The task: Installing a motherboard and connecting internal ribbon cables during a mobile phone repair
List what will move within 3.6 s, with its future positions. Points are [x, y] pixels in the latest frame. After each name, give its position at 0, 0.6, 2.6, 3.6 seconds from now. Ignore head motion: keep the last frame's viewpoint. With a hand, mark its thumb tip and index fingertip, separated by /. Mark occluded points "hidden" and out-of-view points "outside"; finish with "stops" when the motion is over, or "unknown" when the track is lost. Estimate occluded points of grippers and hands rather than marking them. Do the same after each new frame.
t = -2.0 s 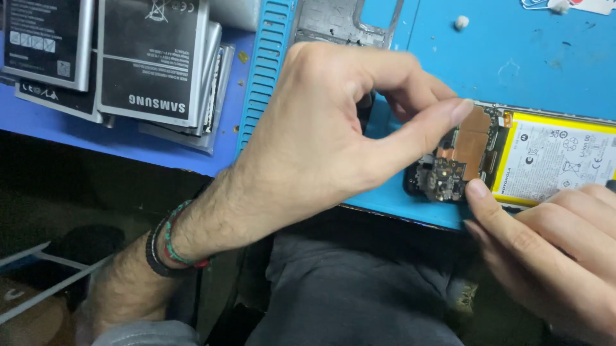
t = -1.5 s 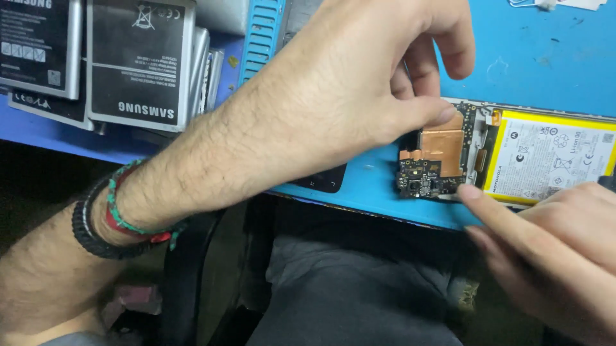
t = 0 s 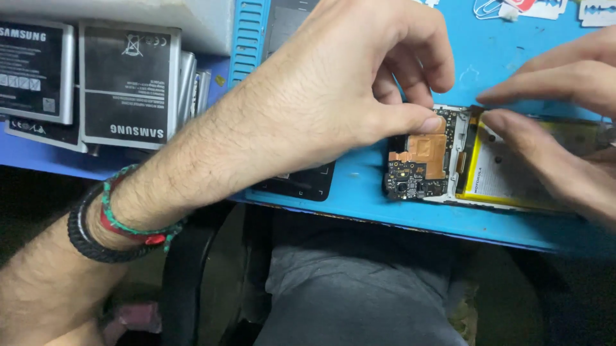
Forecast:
phone motherboard with copper shielding: [422, 156] [431, 153] [437, 159] [434, 165]
left hand: [439, 127]/[438, 97] [451, 123]/[454, 79] [442, 143]/[462, 104] [427, 146]/[453, 100]
right hand: [503, 120]/[493, 88] [456, 100]/[456, 96] unknown

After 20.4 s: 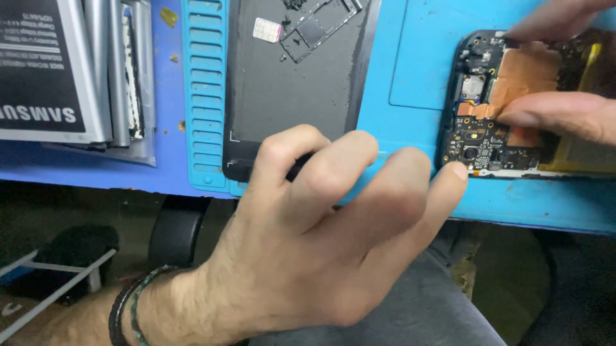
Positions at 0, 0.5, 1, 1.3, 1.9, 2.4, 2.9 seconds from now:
phone motherboard with copper shielding: [505, 108] [509, 110] [504, 117] [509, 112] [506, 118] [532, 119] [506, 119]
left hand: [422, 206]/[450, 171] [446, 214]/[460, 182] [418, 203]/[456, 186] [421, 217]/[463, 180] [506, 224]/[518, 161] [525, 207]/[547, 92] [493, 201]/[514, 118]

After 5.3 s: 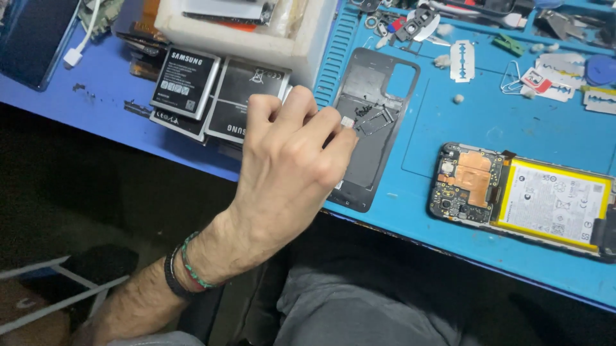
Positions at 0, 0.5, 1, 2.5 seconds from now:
left hand: [315, 116]/[327, 148] [351, 123]/[341, 154] [451, 147]/[448, 160] [539, 183]/[536, 172]

